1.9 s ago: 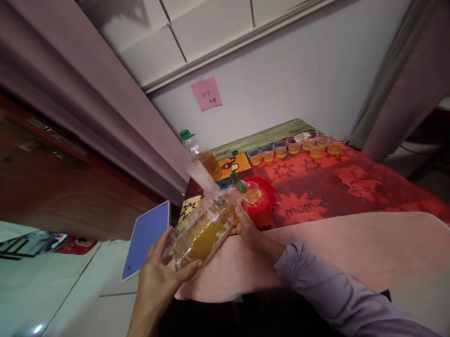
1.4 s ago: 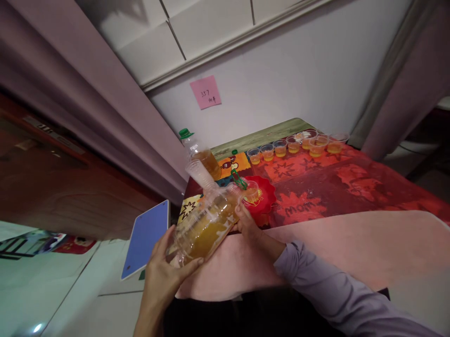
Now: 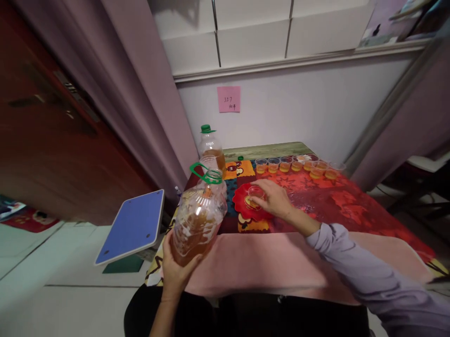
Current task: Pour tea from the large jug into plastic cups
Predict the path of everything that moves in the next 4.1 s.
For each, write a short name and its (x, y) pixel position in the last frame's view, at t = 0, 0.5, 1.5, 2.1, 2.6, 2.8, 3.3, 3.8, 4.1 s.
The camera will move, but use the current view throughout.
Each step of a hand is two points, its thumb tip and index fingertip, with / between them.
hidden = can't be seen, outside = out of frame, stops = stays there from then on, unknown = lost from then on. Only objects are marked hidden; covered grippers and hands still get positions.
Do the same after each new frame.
small clear plastic cup: (255, 197) (254, 194) (302, 169) stops
small clear plastic cup: hidden hidden hidden hidden hidden hidden (226, 176) (254, 196) (254, 197)
right hand: (251, 197)/(249, 186) (252, 199)/(254, 186) (298, 167)/(307, 162) (262, 172)/(260, 169) unknown

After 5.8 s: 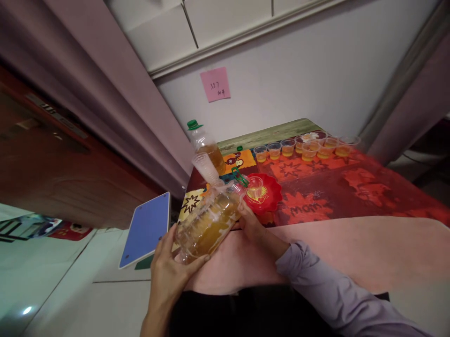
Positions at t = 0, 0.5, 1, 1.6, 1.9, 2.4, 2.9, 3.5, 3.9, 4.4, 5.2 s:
left hand: (206, 251)/(175, 224) (205, 249)/(175, 221) (204, 247)/(176, 219) stops

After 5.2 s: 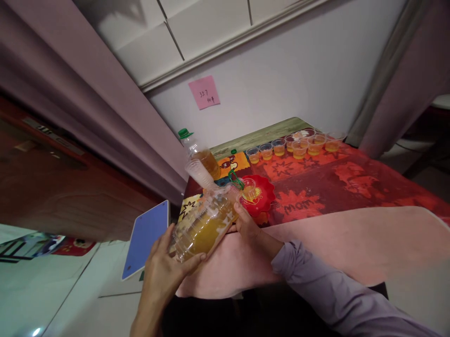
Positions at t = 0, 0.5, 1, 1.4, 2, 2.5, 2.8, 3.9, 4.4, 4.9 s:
large clear tea jug with green handle: (205, 224) (202, 225) (195, 229) (196, 230) (194, 231) (194, 231) (194, 232) (198, 230) stops
small clear plastic cup: (250, 190) (250, 190) (250, 190) (247, 189) (266, 156) (285, 153) stops
small clear plastic cup: hidden hidden hidden hidden hidden hidden hidden hidden (215, 176) (248, 192)
left hand: (201, 250)/(173, 224) (205, 252)/(179, 231) (199, 258)/(173, 242) stops
right hand: (233, 203)/(225, 198) (236, 202)/(223, 199) (222, 218)/(223, 216) (245, 196)/(245, 180) (262, 159)/(269, 150) (279, 154)/(287, 143) (279, 153)/(287, 141) (217, 194)/(216, 194) (221, 177)/(220, 178) (254, 192)/(249, 191)

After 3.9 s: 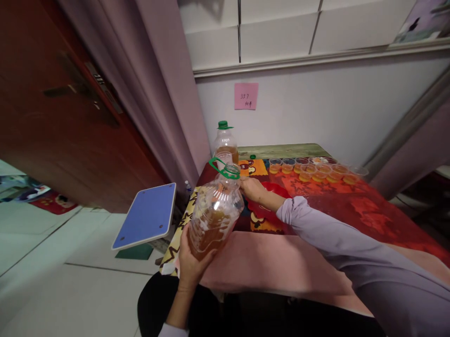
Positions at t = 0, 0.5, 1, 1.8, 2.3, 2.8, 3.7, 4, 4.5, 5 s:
large clear tea jug with green handle: (214, 216) (214, 215) (213, 214) (229, 214) (231, 216) (233, 218) (220, 221) (218, 218) (222, 213) (224, 212)
small clear plastic cup: hidden (246, 171) (268, 195) (271, 192) stops
left hand: (214, 246)/(188, 222) (214, 245)/(189, 222) (213, 245)/(189, 222) (221, 248)/(196, 216) (225, 255)/(198, 219) (226, 257)/(198, 218) unknown
right hand: (238, 188)/(235, 188) (251, 173)/(249, 173) (275, 197)/(268, 195) (252, 198)/(251, 186) (254, 205)/(255, 189) (257, 209)/(257, 193) (256, 204)/(251, 195) (253, 202)/(245, 196) (257, 198)/(248, 193) (261, 197)/(251, 194)

